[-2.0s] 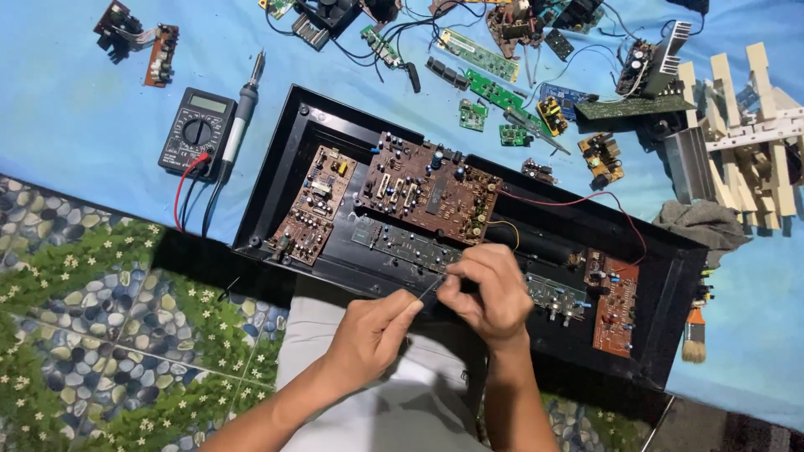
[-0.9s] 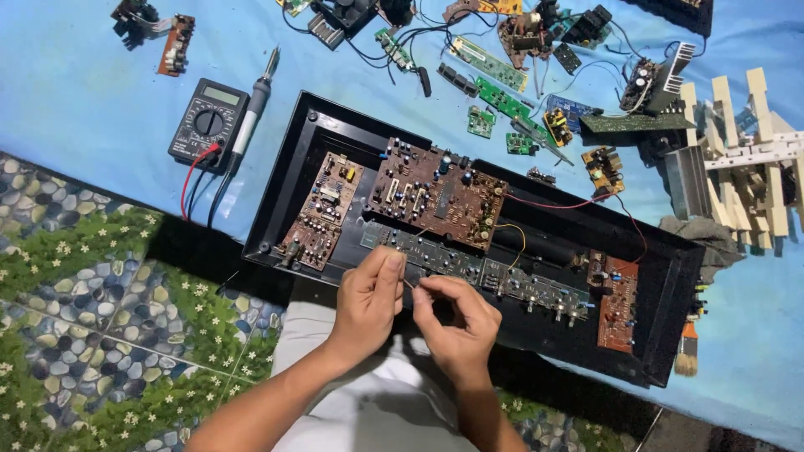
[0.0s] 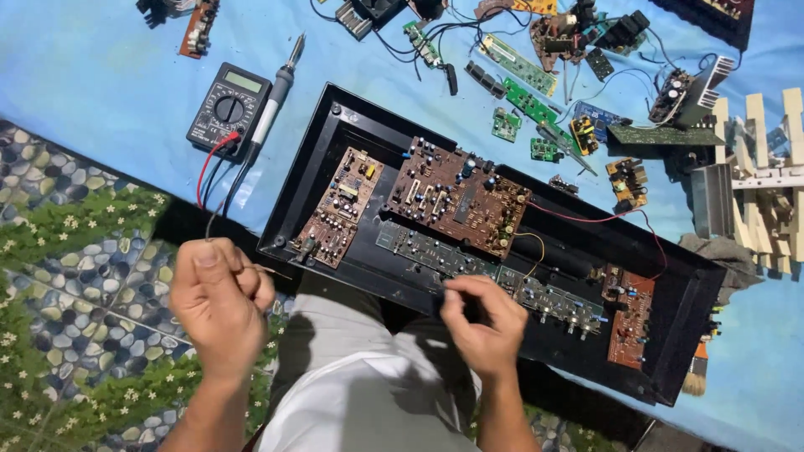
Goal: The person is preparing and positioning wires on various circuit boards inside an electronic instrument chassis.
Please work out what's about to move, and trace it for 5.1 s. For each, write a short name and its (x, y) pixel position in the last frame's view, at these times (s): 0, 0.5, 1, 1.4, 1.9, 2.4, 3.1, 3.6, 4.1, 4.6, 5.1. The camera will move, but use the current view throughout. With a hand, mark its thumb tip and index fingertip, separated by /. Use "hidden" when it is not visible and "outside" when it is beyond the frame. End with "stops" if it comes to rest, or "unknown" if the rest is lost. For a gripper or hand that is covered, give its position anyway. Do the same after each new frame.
short thin brownish wire: (209, 234) (263, 272) (269, 271) (329, 286) (339, 291) (381, 283) (381, 324) (365, 253) (329, 233) stops
left hand: (206, 250)/(233, 269) (205, 254)/(242, 273) (214, 253)/(251, 269) (301, 259)/(325, 281) (319, 272)/(335, 285) (370, 298)/(369, 309) (373, 337)/(364, 342) (287, 274)/(295, 265) (281, 251)/(280, 229) (298, 264)/(294, 243) (300, 267)/(292, 249)
right hand: (450, 296)/(450, 283) (328, 258)/(322, 241) (328, 266)/(322, 249) (339, 300)/(334, 291) (374, 296)/(371, 281) (398, 281)/(392, 269) (393, 324)/(386, 321) (378, 251)/(375, 247) (337, 233)/(335, 229) stops

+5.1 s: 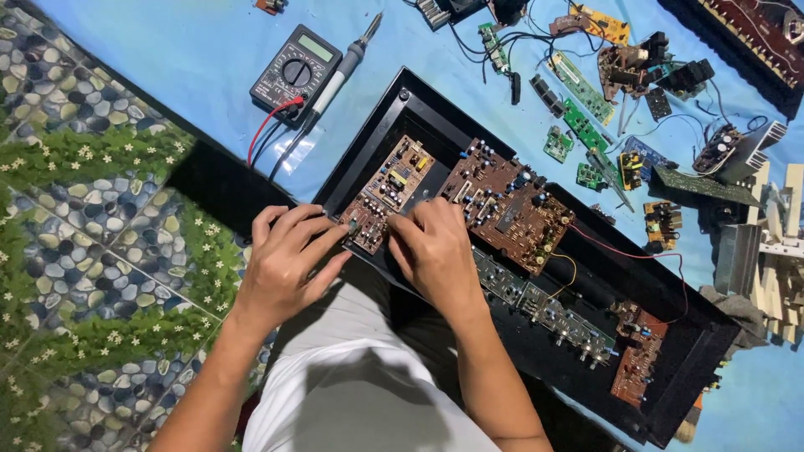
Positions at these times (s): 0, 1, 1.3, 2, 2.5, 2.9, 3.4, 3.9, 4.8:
left hand: (349, 249)/(346, 229) (348, 244)/(346, 226) (348, 243)/(346, 227) (355, 248)/(351, 226) (367, 248)/(371, 222) stops
right hand: (390, 225)/(389, 223) (386, 226)/(384, 223) (383, 226)/(382, 226) (377, 227)/(373, 222) (398, 232)/(394, 210) (401, 242)/(401, 235) (405, 230)/(394, 222) stops

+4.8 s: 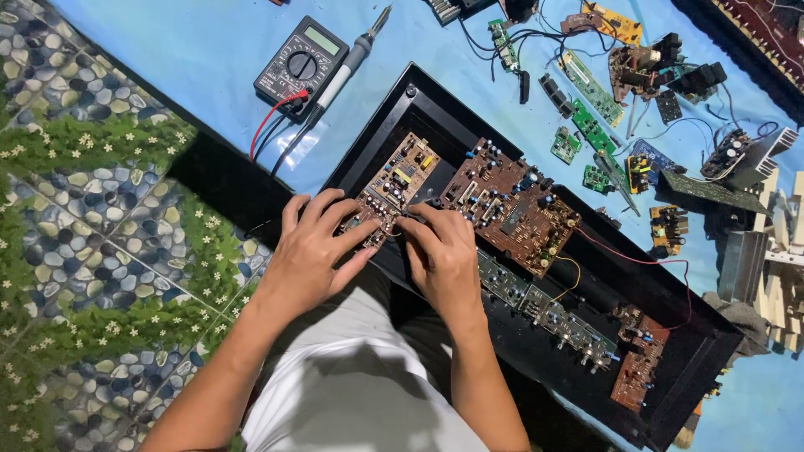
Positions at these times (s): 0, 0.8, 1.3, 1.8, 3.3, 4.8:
right hand: (408, 229)/(396, 220) (409, 234)/(398, 218) (404, 230)/(401, 216) (414, 219)/(417, 209) (410, 205)/(405, 197) (408, 201)/(403, 194)

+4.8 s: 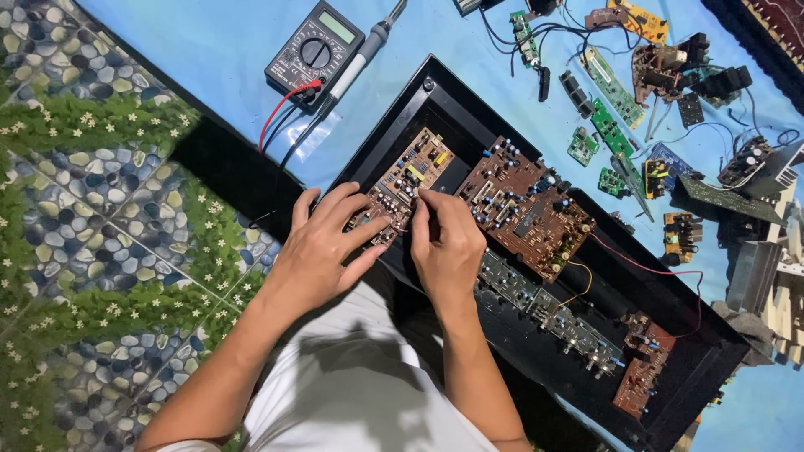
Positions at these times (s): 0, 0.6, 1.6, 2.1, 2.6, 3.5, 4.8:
short thin brownish wire: (404, 227) (403, 224) (400, 222) (401, 222) (397, 220) (396, 219) (387, 215)
right hand: (424, 200)/(420, 192) (421, 197)/(419, 188) (416, 202)/(413, 189) (419, 194)/(420, 185) (415, 198)/(413, 192) (412, 201)/(416, 192) (403, 198)/(401, 188)

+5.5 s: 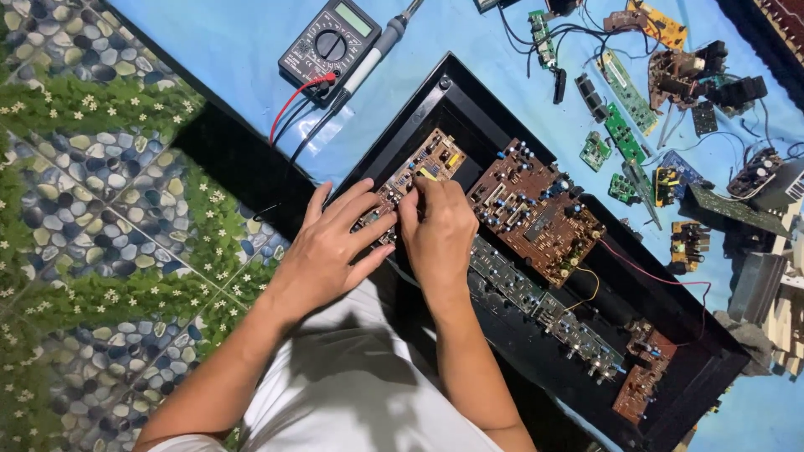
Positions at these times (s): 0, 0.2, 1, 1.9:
left hand: (391, 247)/(396, 218) (390, 247)/(396, 218) (391, 239)/(397, 214) (378, 205)/(389, 178)
right hand: (418, 191)/(417, 183) (419, 190)/(416, 182) (423, 211)/(462, 173) (579, 407)/(599, 396)

